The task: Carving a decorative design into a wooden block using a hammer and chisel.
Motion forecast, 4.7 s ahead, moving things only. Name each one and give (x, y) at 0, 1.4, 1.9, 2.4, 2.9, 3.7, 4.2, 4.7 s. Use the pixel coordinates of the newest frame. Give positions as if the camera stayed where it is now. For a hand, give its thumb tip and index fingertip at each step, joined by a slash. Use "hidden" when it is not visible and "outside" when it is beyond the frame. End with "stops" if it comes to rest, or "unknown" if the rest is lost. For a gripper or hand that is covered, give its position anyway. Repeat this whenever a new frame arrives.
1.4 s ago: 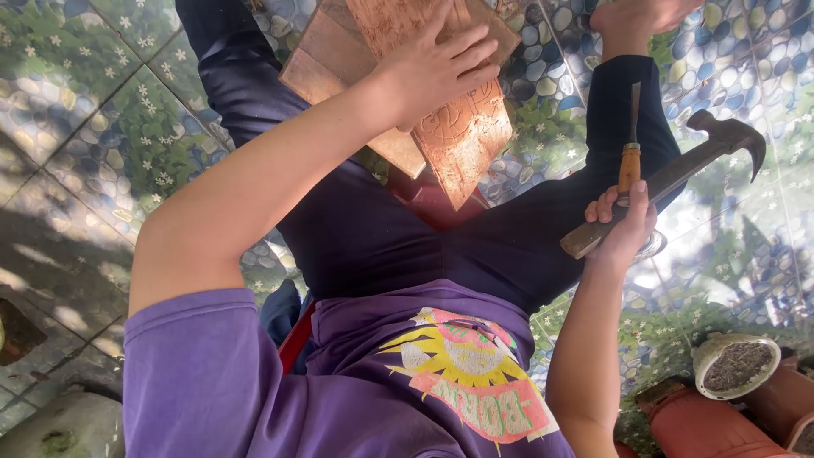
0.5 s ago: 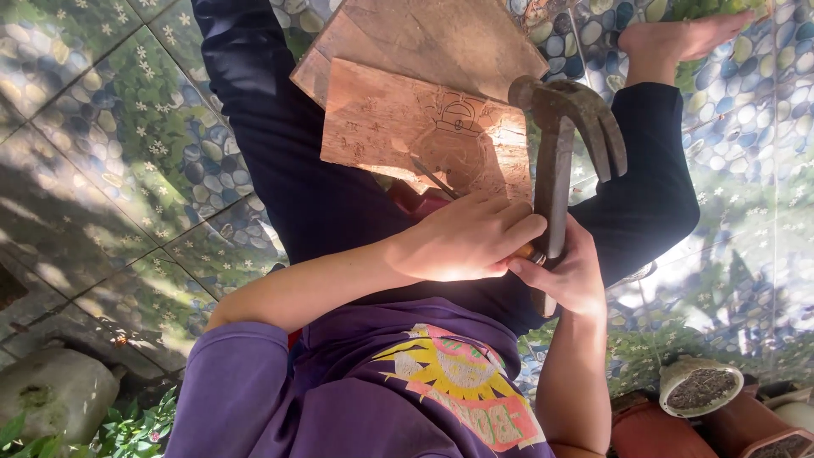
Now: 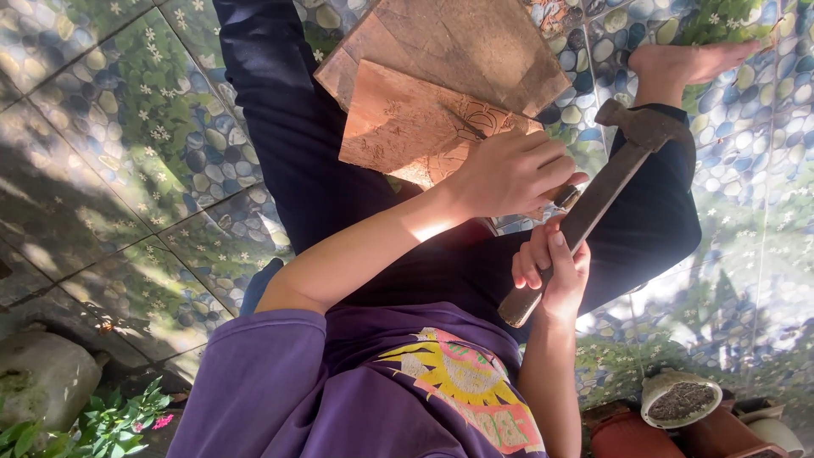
claw hammer: (604, 191) (620, 211) (614, 260) (606, 271) (704, 357) (676, 351) (633, 292) (586, 271)
wooden-handled chisel: (515, 159) (527, 146) (516, 151) (519, 154) (518, 143) (512, 128) (504, 128) (499, 126)
left hand: (575, 181)/(559, 175) (582, 169)/(572, 157) (573, 163)/(549, 166) (571, 151)/(534, 166) (562, 146)/(547, 162) (542, 136)/(536, 148) (534, 132)/(527, 149) (531, 128)/(524, 147)
right hand: (557, 235)/(544, 239) (561, 256)/(552, 254) (565, 298)/(545, 299) (548, 306)/(539, 313) (619, 354)/(615, 359) (586, 327)/(577, 353) (560, 311)/(557, 325) (510, 295)/(507, 316)

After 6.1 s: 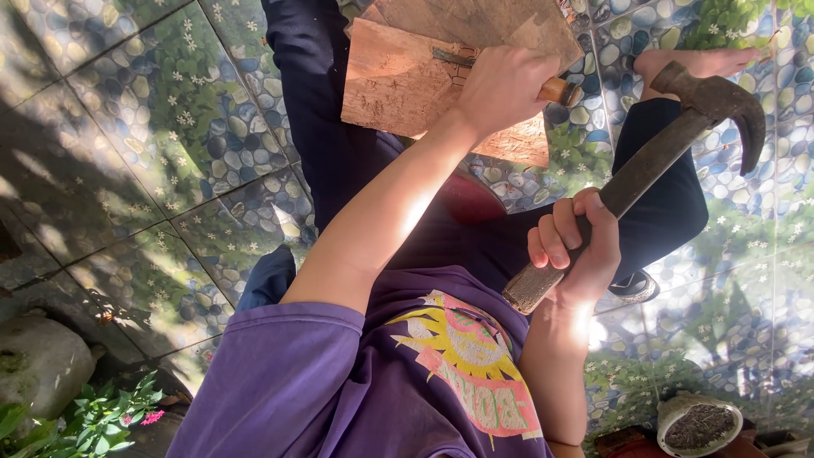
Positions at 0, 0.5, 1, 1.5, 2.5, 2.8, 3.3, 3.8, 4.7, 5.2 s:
claw hammer: (642, 172) (644, 180) (644, 181) (651, 183) (660, 179) (654, 191) (620, 198) (695, 258) (609, 191) (728, 256)
wooden-handled chisel: (509, 75) (510, 75) (510, 73) (498, 60) (461, 69) (502, 110) (514, 103) (519, 81) (506, 69) (500, 63)
left hand: (536, 77)/(535, 90) (541, 80)/(535, 89) (543, 78)/(537, 84) (553, 48)/(525, 74) (506, 41)/(474, 83) (540, 118)/(520, 131) (539, 120)/(532, 120) (547, 89)/(539, 93) (530, 76)/(529, 83) (523, 70)/(518, 77)
right hand: (586, 199)/(579, 218) (586, 205)/(578, 224) (588, 206)/(579, 225) (593, 207)/(587, 226) (602, 203)/(592, 221) (602, 217)/(591, 224) (570, 224)/(565, 240) (627, 266)/(619, 287) (532, 219)/(537, 220) (652, 254)/(644, 275)

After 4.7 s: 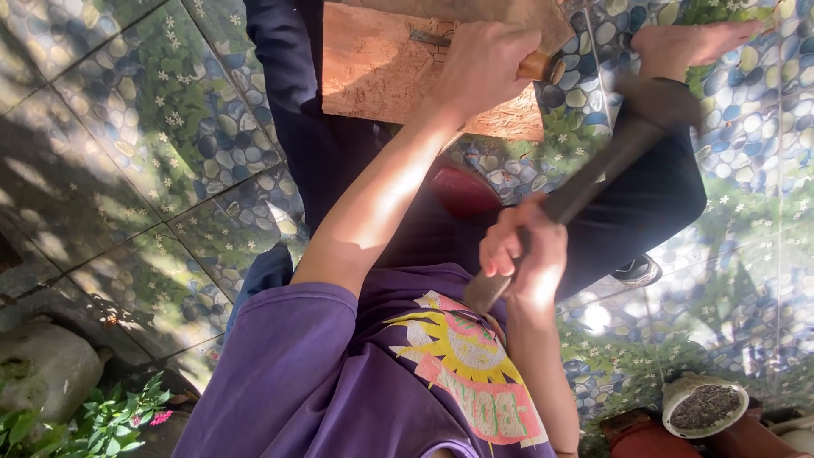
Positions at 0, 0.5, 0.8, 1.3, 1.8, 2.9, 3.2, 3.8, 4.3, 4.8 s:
claw hammer: (595, 178) (718, 241) (572, 170) (667, 226) (635, 145) (646, 154) (637, 156) (630, 150) (643, 128) (633, 120)
wooden-handled chisel: (490, 53) (483, 48) (476, 44) (478, 42) (478, 39) (475, 44) (480, 42) outside outside outside
left hand: (515, 60)/(514, 67) (508, 54)/(502, 62) (507, 49)/(494, 59) (510, 48)/(498, 57) (508, 47)/(501, 50) (511, 46)/(504, 53) (519, 61)/(507, 54) outside outside outside/(377, 3)
right hand: (519, 210)/(522, 211) (641, 242)/(633, 264) (517, 221)/(514, 237) (589, 224)/(582, 244) (581, 180)/(577, 199) (584, 192)/(578, 208) (577, 192)/(571, 207) (573, 190)/(572, 204) (583, 175)/(582, 188) (577, 163)/(575, 178)

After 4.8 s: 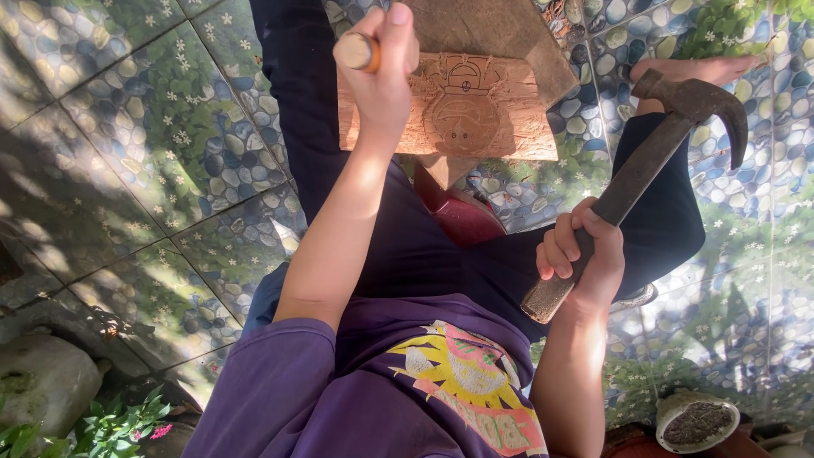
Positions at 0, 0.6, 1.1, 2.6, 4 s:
claw hammer: (632, 182) (619, 195) (587, 213) (697, 231) (645, 166)
wooden-handled chisel: (369, 56) (493, 100) (490, 89) (474, 74) (478, 77)
left hand: (410, 13)/(396, 71) (520, 102)/(525, 109) (515, 89)/(515, 97) (497, 72)/(504, 77) (491, 68)/(504, 77)
right hand: (579, 217)/(577, 231) (565, 230)/(564, 243) (553, 243)/(548, 258) (621, 252)/(610, 264) (579, 210)/(574, 227)

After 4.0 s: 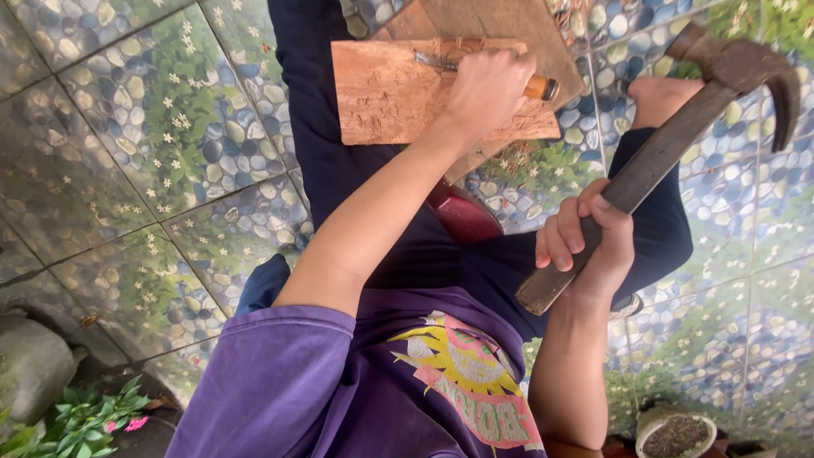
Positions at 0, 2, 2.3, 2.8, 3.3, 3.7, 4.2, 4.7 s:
claw hammer: (656, 159) (569, 100) (563, 99) (566, 99) (570, 92) (564, 92) (581, 94) (589, 107)
wooden-handled chisel: (488, 75) (437, 4) (387, 53) (395, 54) (481, 54) (562, 54) (547, 59) (542, 52)
left hand: (502, 67)/(514, 77) (484, 14)/(480, 9) (428, 73)/(448, 52) (436, 69)/(429, 61) (584, 10)/(568, 8) (635, 61)/(595, 68) (630, 66)/(563, 83) (620, 69)/(551, 83)
right hand: (589, 200)/(583, 217) (517, 100)/(507, 107) (514, 97)/(503, 104) (516, 96)/(503, 102) (518, 92)/(509, 102) (511, 106)/(512, 109) (508, 105)/(505, 114) (511, 173)/(504, 184)

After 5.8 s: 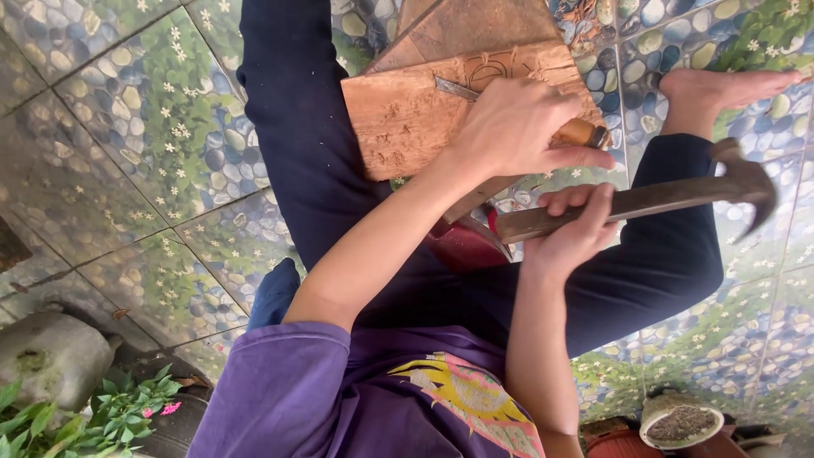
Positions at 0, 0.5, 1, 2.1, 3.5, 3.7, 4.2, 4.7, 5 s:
claw hammer: (649, 201) (669, 84) (695, 136) (680, 149) (685, 187) (658, 218) (730, 266) (704, 252) (620, 221)
wooden-handled chisel: (528, 114) (538, 118) (547, 137) (555, 90) (540, 122) (540, 118) (542, 106) (532, 106) (534, 90)
left hand: (611, 172)/(552, 137) (621, 166)/(579, 133) (634, 182)/(573, 165) (652, 108)/(587, 105) (601, 150)/(581, 124) (579, 139)/(578, 120) (578, 117)/(584, 104) (570, 116)/(574, 98) (561, 109)/(569, 94)
right hand: (605, 187)/(583, 209) (613, 128)/(602, 122) (584, 168)/(577, 163) (599, 152)/(595, 154) (612, 181)/(609, 182) (623, 240)/(593, 251) (661, 274)/(639, 290) (649, 276)/(638, 297) (586, 251)/(585, 275)

